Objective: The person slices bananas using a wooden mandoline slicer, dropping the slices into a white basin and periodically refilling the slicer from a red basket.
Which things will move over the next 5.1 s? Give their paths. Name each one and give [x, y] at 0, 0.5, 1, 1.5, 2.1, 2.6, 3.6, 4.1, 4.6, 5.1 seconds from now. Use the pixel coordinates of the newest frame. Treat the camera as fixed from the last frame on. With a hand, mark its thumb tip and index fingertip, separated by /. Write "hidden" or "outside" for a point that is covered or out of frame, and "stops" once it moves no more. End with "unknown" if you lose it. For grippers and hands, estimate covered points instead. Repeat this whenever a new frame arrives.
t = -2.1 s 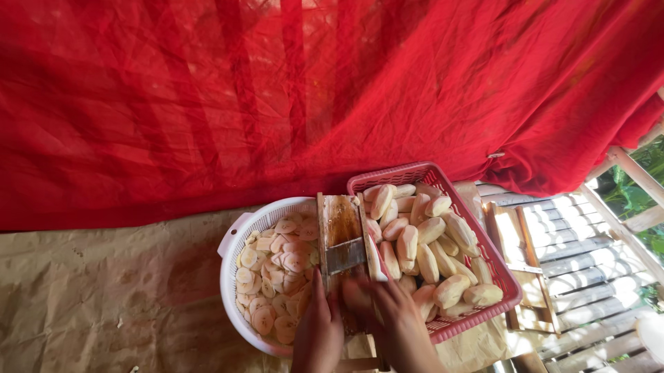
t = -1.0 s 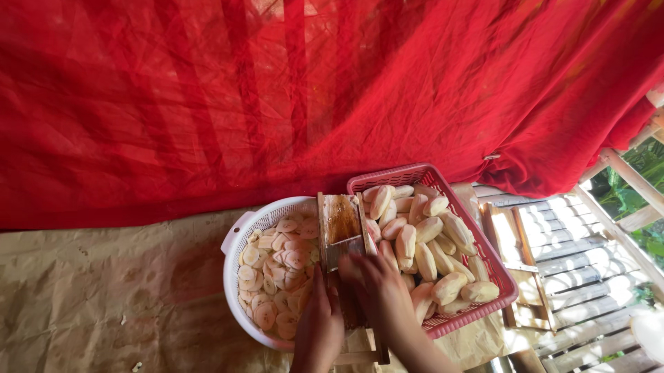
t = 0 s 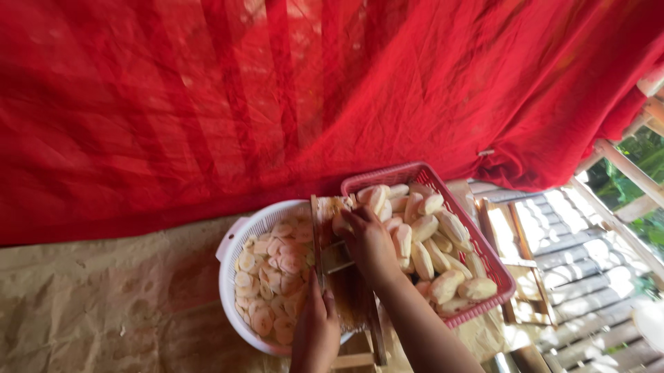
peeled banana piece: [339, 224] [339, 224] [339, 246] hidden hidden [346, 295] [348, 277] [342, 252] [337, 240] [350, 293]
right hand: [343, 234]/[342, 216] [345, 239]/[343, 219] [349, 260]/[346, 239] [350, 288]/[342, 266] [350, 274]/[344, 251] [352, 295]/[346, 276] [354, 291]/[351, 267] [352, 266]/[347, 244] [338, 247]/[333, 229] [353, 311]/[348, 290]

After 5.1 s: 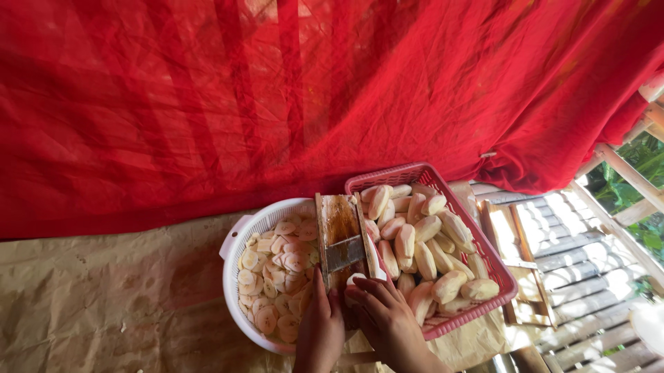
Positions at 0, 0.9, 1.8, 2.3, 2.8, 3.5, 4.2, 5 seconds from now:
peeled banana piece: [353, 296] [385, 316] [387, 314] [396, 292] [357, 284] [343, 230] [338, 230] [377, 299]
thin banana slice: [356, 279] [357, 282] [364, 295] hidden hidden hidden hidden hidden
left hand: [335, 291]/[315, 267] [358, 291]/[348, 277] [362, 304]/[357, 287] [362, 334]/[358, 312] [325, 317]/[329, 297] [336, 295]/[312, 264] [330, 293]/[311, 265] [349, 288]/[347, 285]
right hand: [356, 314]/[351, 293] [388, 327]/[386, 305] [388, 324]/[388, 303] [399, 302]/[401, 282] [363, 290]/[360, 270] [346, 237]/[341, 221] [343, 243]/[335, 226] [379, 311]/[385, 293]

